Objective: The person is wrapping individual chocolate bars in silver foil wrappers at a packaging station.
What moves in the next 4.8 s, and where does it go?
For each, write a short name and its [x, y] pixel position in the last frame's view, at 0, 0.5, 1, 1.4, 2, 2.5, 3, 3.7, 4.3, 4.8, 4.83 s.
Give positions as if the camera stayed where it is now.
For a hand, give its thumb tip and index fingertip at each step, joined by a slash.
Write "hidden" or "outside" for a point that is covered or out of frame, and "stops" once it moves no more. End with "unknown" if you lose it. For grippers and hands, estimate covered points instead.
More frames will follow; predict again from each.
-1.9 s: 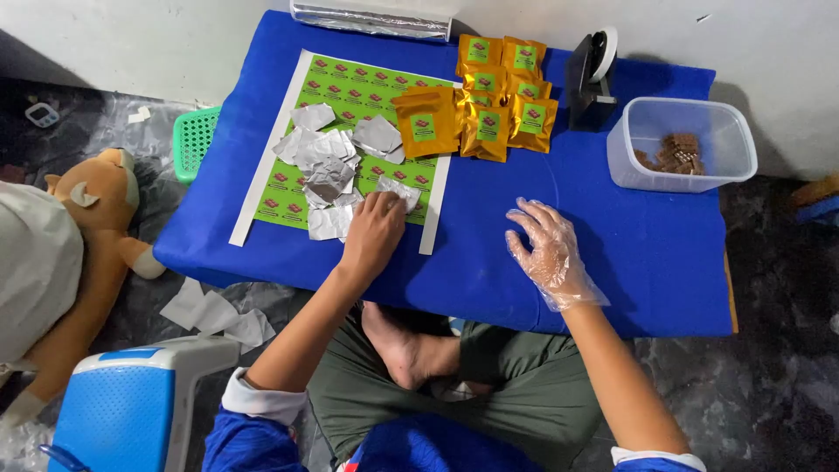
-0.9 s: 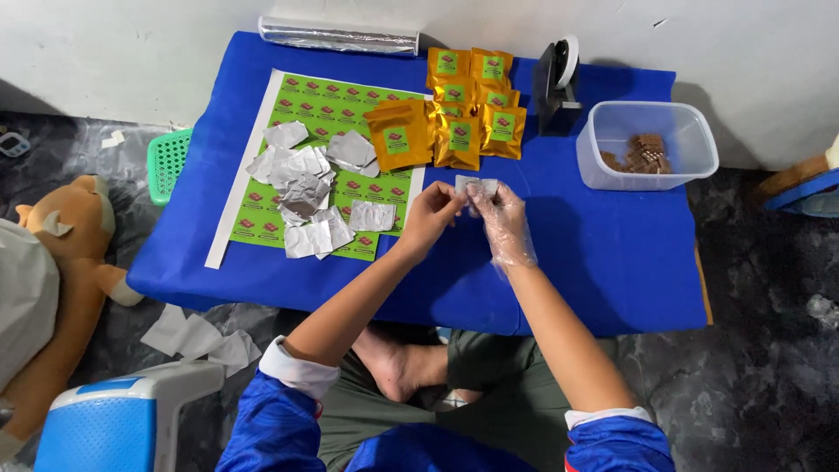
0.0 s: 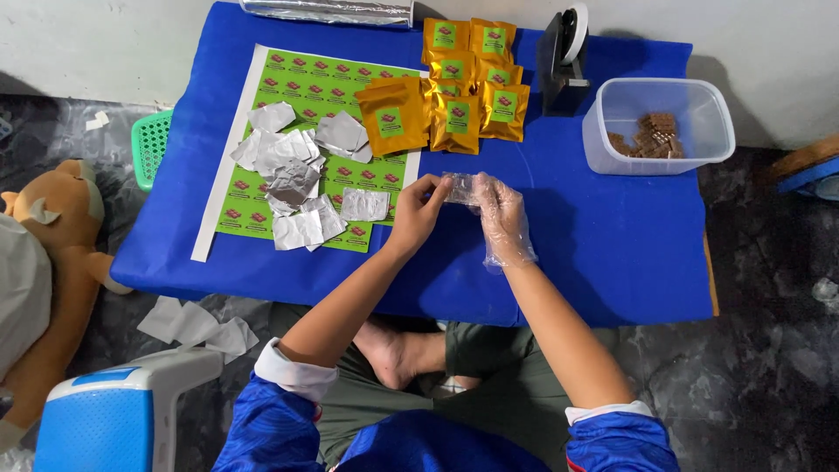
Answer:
left hand: [449, 180]/[450, 198] [442, 177]/[449, 175] [438, 178]/[448, 178] [440, 179]/[451, 179] [443, 182]/[454, 180] [444, 179]/[454, 182] [447, 179]/[456, 184] [449, 182]/[458, 180] [448, 183]/[457, 184] [438, 178]/[452, 181] [437, 177]/[451, 179]
right hand: [476, 176]/[464, 193] [459, 187]/[463, 195] [559, 171]/[560, 158] [619, 164]/[614, 156] [675, 143]/[668, 134] [644, 148]/[643, 122] [650, 132]/[633, 118] [646, 146]/[641, 128] [630, 151]/[642, 132] [648, 137]/[659, 108] [638, 134]/[651, 105]

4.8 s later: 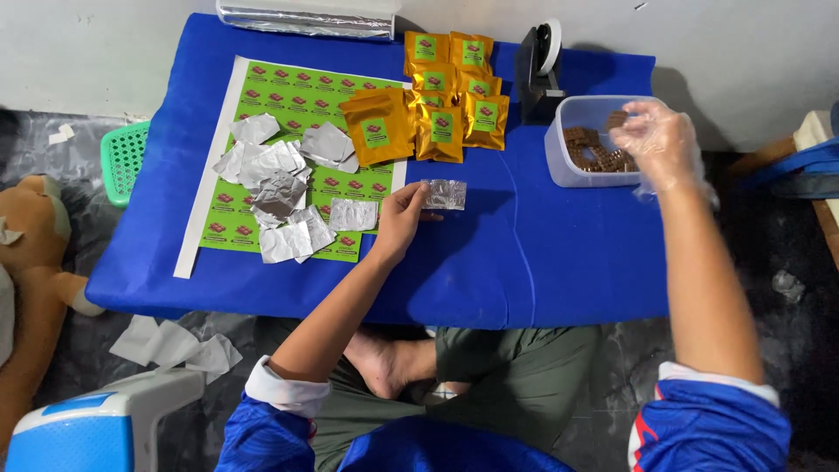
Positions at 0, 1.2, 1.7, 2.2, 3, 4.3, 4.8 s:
brown chocolate piece: [617, 121] [447, 198] [451, 197] [454, 200] [454, 202] hidden hidden
left hand: [427, 186]/[440, 187] [433, 190]/[445, 189] [428, 204]/[450, 189] [434, 204]/[453, 194] [441, 202]/[450, 194] [454, 211]/[444, 208] [452, 204]/[449, 204]
right hand: [615, 140]/[625, 113] [452, 210]/[451, 189] [453, 204]/[454, 185] [449, 208]/[454, 188] [450, 209]/[454, 190] [446, 209]/[458, 211] [452, 207]/[461, 214]

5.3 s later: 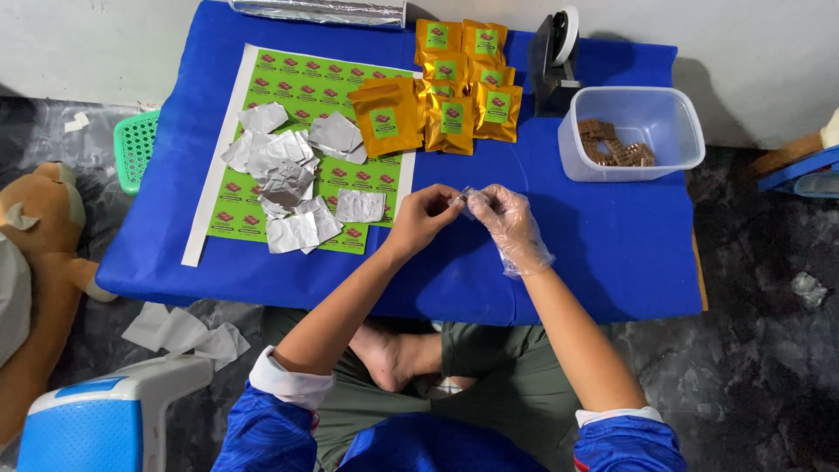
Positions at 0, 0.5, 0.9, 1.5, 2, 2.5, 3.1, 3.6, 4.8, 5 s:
silver foil wrapper: [468, 199] [467, 194] [463, 197] [460, 192] [463, 193] [451, 181] [461, 190] [462, 195] [465, 200] [468, 201]
left hand: [462, 205]/[461, 202] [459, 198]/[456, 196] [459, 200]/[457, 196] [457, 196]/[455, 192] [452, 193]/[453, 189] [445, 187]/[442, 182] [459, 198]/[455, 193] [459, 205]/[453, 199] stops
right hand: [465, 200]/[473, 209] [460, 203]/[463, 198] [457, 208]/[455, 190] [456, 209]/[453, 184] [461, 204]/[452, 198] [460, 198]/[471, 173] [461, 191]/[464, 192] [457, 196]/[462, 200] [461, 190]/[464, 201] [465, 188]/[468, 204]

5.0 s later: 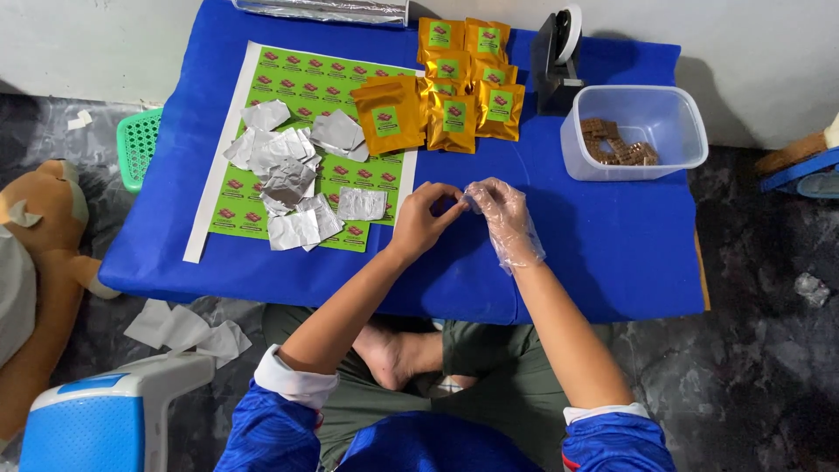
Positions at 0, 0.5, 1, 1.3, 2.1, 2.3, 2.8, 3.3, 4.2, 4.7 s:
right hand: [467, 185]/[469, 202] [465, 190]/[471, 204] [471, 181]/[474, 202] [485, 173]/[477, 192] [461, 191]/[463, 191] [458, 193]/[458, 188] [457, 195]/[452, 184] [480, 178]/[466, 183] [476, 184]/[480, 198] [472, 185]/[479, 199]

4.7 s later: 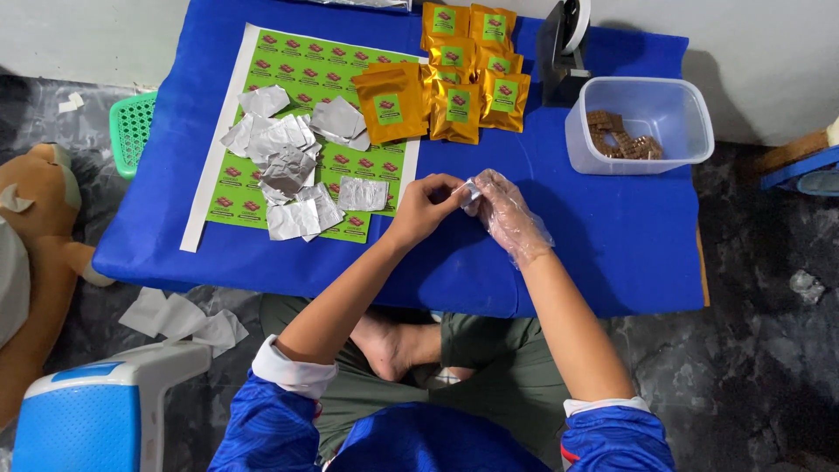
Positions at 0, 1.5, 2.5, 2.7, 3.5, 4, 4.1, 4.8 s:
silver foil wrapper: [471, 191] [465, 174] [463, 186] [462, 186] [471, 188] [467, 189] [465, 188] [467, 180]
right hand: [478, 177]/[484, 191] [467, 183]/[476, 188] [466, 183]/[463, 171] [466, 184]/[461, 168] [474, 175]/[475, 183] [464, 186]/[473, 187] [464, 184]/[473, 185] [468, 183]/[475, 180]

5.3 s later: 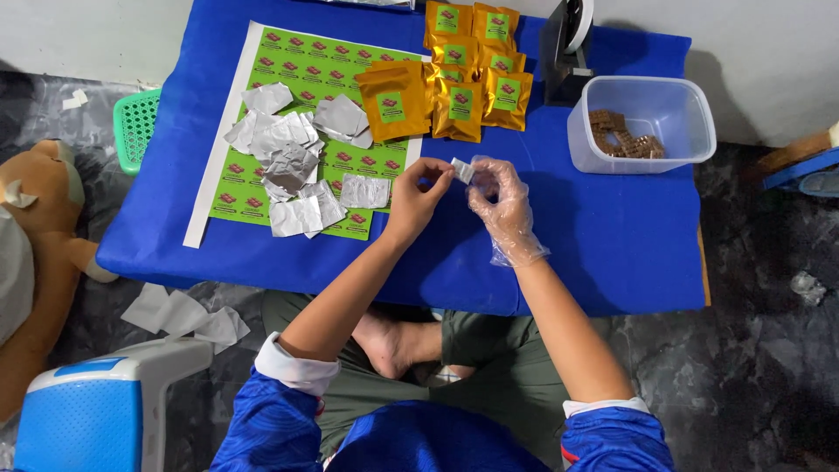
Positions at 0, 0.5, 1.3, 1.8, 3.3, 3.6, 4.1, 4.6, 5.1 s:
silver foil wrapper: [461, 170] [466, 176] [446, 149] stops
silver foil wrapper: [364, 191] [364, 191] [364, 191] [364, 191] [450, 175] [461, 192] [458, 200] stops
left hand: [451, 173]/[450, 172] [452, 179]/[449, 172] [446, 190]/[445, 186] [447, 187]/[446, 181] [434, 184]/[428, 174] [446, 197]/[449, 189] [444, 200]/[444, 195] [447, 191]/[450, 190] [449, 195]/[451, 192]
right hand: [467, 190]/[473, 167] [456, 185]/[460, 171] [440, 156]/[444, 136] [444, 166]/[445, 144] [492, 187]/[483, 175] [505, 171]/[483, 172] [471, 198]/[478, 180] [550, 159]/[555, 155] [624, 128]/[625, 122]

